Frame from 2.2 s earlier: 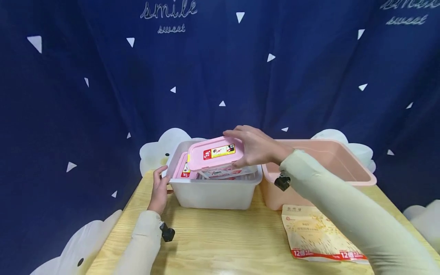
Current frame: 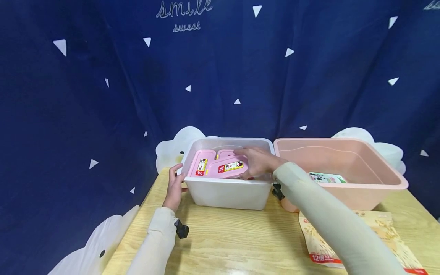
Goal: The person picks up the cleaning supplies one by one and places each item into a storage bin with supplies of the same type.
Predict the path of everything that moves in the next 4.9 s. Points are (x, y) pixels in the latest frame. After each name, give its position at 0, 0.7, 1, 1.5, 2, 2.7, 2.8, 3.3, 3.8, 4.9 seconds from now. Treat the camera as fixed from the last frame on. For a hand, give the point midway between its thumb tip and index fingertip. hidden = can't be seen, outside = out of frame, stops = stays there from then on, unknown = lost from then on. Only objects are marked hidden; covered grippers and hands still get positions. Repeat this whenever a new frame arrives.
pink-lidded plastic box: (229, 168) (232, 170) (233, 171) (234, 172) (235, 172) (235, 173) (235, 173) (236, 175) (236, 174) (241, 175)
right hand: (239, 164) (241, 168) (242, 169) (244, 170) (244, 173) (247, 177) (248, 177) (247, 173) (248, 176) (255, 168)

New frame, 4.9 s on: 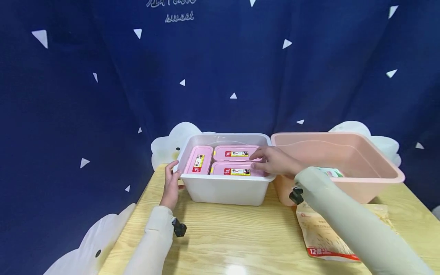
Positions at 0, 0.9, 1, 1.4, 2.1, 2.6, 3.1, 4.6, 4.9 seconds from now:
left hand: (181, 165) (181, 166) (180, 165) (180, 165) (181, 165) (184, 166) (226, 179) (312, 189) (313, 191)
right hand: (252, 164) (288, 176) (295, 178) (312, 182) (319, 179) (335, 176) (347, 174) (391, 172) (392, 171)

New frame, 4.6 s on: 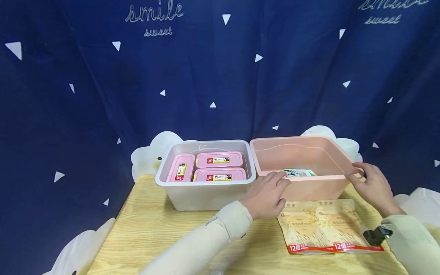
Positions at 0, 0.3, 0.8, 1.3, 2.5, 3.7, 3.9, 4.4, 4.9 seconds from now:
beige pouch with red stripe: (304, 227) (304, 227) (304, 227) (304, 227) (304, 227) (304, 235) stops
left hand: (288, 188) (289, 190) (290, 201) (277, 211) (275, 210) (276, 217) (279, 217) stops

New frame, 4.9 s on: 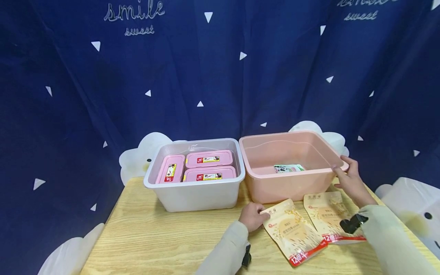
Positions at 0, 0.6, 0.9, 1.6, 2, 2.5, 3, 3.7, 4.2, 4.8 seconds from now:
beige pouch with red stripe: (293, 231) (287, 231) (283, 229) (277, 219) (278, 218) (278, 212) (270, 204) (268, 189) (267, 172) (258, 148)
left hand: (270, 215) (267, 209) (265, 207) (262, 197) (267, 196) (273, 195) (269, 185) (264, 166) (262, 147) (250, 124)

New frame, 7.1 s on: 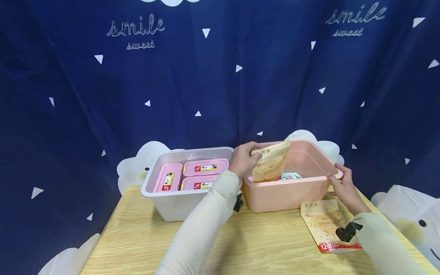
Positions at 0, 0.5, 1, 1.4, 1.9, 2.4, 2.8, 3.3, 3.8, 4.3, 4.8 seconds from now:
beige pouch with red stripe: (269, 164) (269, 165) (262, 173) stops
left hand: (263, 151) (263, 152) (256, 152) (252, 158) (245, 175) (237, 184) (231, 194) (245, 216) (259, 222) (289, 226) (305, 215)

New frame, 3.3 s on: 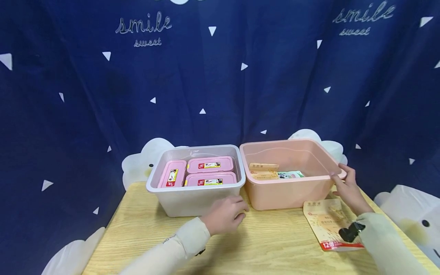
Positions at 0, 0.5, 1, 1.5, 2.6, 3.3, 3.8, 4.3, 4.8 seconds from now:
beige pouch with red stripe: (330, 224) (330, 224) (330, 224) (330, 224) (330, 224) (330, 223) (332, 228) (312, 235) (310, 236)
left hand: (248, 213) (262, 219) (291, 223) (308, 213) (307, 209) (309, 211) (308, 216) (290, 216) (289, 218)

